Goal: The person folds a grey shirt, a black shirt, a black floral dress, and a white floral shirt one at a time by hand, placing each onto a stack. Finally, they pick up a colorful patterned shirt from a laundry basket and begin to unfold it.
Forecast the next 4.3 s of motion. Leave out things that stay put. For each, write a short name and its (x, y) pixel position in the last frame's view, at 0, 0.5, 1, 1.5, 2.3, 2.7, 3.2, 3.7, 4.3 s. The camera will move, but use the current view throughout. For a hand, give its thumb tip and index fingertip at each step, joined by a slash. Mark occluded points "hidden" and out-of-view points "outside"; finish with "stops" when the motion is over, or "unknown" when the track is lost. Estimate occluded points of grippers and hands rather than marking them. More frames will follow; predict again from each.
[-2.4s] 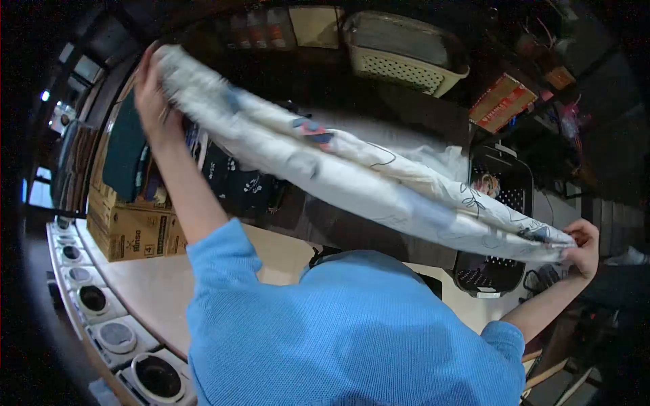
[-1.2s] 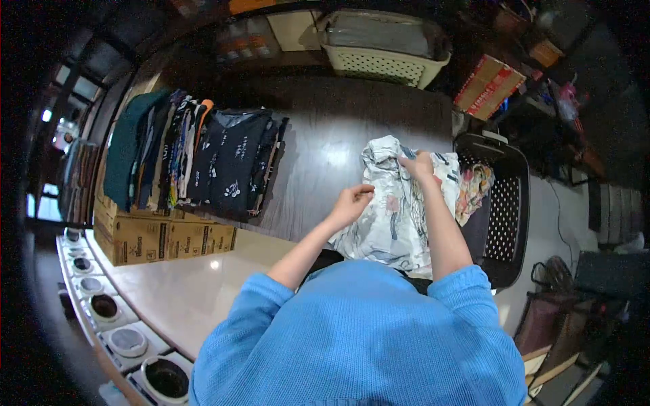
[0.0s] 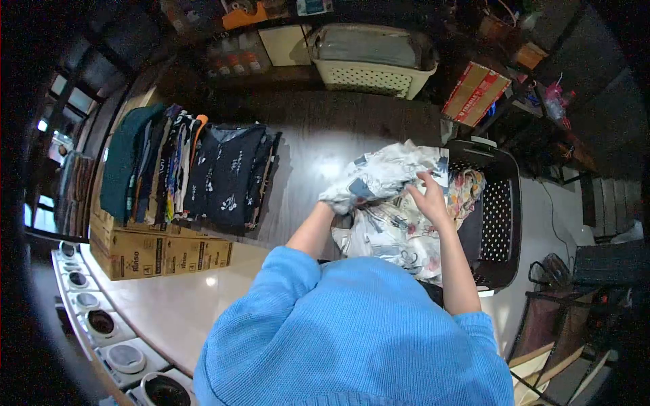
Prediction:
white floral shirt: (391, 203) (362, 197) (369, 199) (367, 187) (365, 185) (369, 180) (359, 167) (363, 157) (344, 69)
left hand: (370, 181)/(374, 168) (280, 134)/(286, 138) (302, 156)/(302, 148) (291, 177)/(275, 167) (267, 160)/(276, 162) (308, 205)/(297, 206) (267, 149)/(271, 155) (257, 108)/(259, 115) (214, 63)/(214, 59)
right hand: (408, 188)/(418, 173) (395, 232)/(400, 196) (436, 187)/(437, 182) (446, 185)/(455, 175) (472, 200)/(464, 202) (439, 218)/(442, 208) (500, 167)/(493, 161) (482, 123)/(476, 120) (517, 80)/(519, 83)

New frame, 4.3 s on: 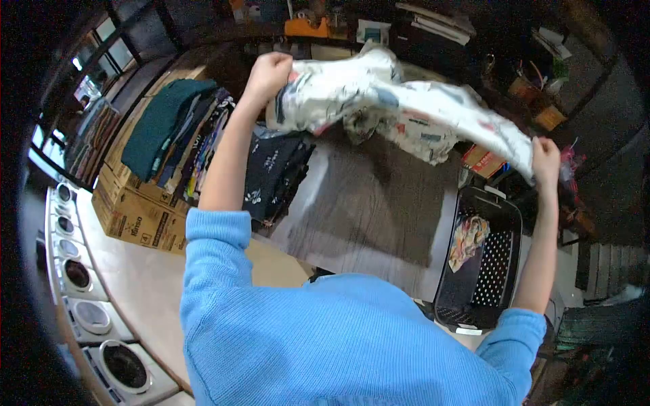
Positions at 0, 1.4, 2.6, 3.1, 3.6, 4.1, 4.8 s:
white floral shirt: (396, 101) (381, 206) (375, 189) (378, 203) (381, 212) (376, 205) (377, 194)
left hand: (289, 61)/(287, 58) (302, 196)/(298, 192) (323, 124)/(321, 122) (322, 177)/(325, 169) (339, 149)/(326, 151) (332, 131)/(331, 123) (338, 113)/(328, 103)
right hand: (535, 138)/(536, 142) (453, 233)/(456, 230) (417, 128)/(418, 123) (454, 213)/(455, 210) (451, 183)/(451, 176) (459, 168)/(458, 154) (445, 208)/(444, 198)

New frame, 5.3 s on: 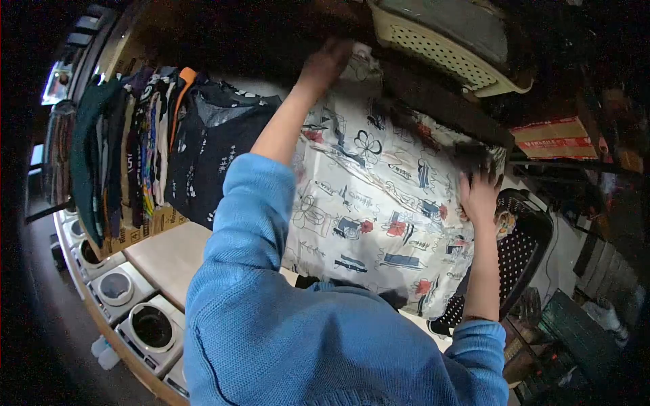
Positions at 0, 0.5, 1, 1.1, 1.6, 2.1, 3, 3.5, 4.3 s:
white floral shirt: (386, 193) (383, 196) (394, 220) (394, 227) (385, 227) (379, 238) (395, 221) (388, 233) (391, 230)
left hand: (337, 59)/(344, 42) (328, 131)/(321, 105) (317, 189)/(309, 161) (317, 198)/(308, 169) (296, 264)/(293, 252) (276, 282)/(266, 267) (276, 223)/(273, 216) (282, 237)/(276, 236) (312, 189)/(312, 173)
right hand: (463, 177)/(477, 166) (478, 173)/(494, 159) (476, 242)/(490, 226) (474, 254)/(492, 238) (433, 322)/(431, 309) (431, 322)/(432, 315) (482, 266)/(483, 260) (469, 289)/(471, 289) (474, 289)/(475, 272)

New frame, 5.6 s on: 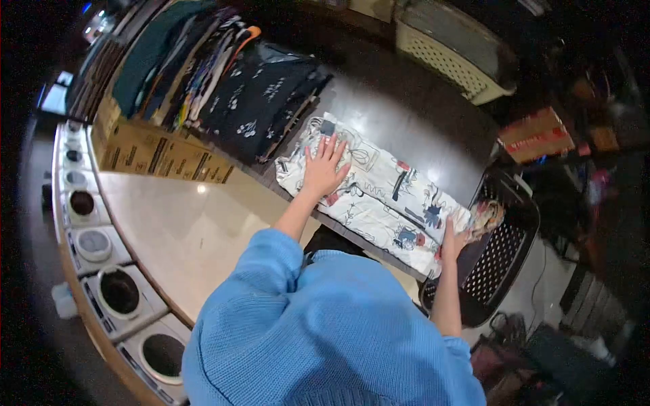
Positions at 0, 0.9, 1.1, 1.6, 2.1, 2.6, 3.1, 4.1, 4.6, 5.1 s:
white floral shirt: (374, 198) (342, 172) (347, 172) (281, 150) (267, 58) (251, 82) (254, 94) stops
colorful patterned shirt: (485, 218) (485, 218) (485, 218) (485, 218) (485, 218) (485, 218) (485, 218) (476, 217) (483, 243) (491, 206)
grey and neon green socks: hidden hidden hidden hidden hidden hidden hidden hidden (513, 211) (405, 261)
left hand: (348, 164)/(344, 139) (304, 137)/(314, 138) (321, 155)/(317, 140) (274, 131)/(305, 149) (223, 62)/(250, 54) (189, 87)/(199, 86) (209, 110)/(191, 96) (349, 201)/(345, 167) (448, 162)/(456, 183) (443, 262)/(459, 240)
right hand: (451, 218)/(470, 227) (383, 160)/(405, 169) (379, 181)/(379, 192) (215, 170)/(226, 160) (229, 72)/(249, 63) (267, 86)/(271, 84) (273, 113)/(281, 113) (469, 215)/(468, 215) (433, 266)/(420, 261) (586, 200)/(566, 182)

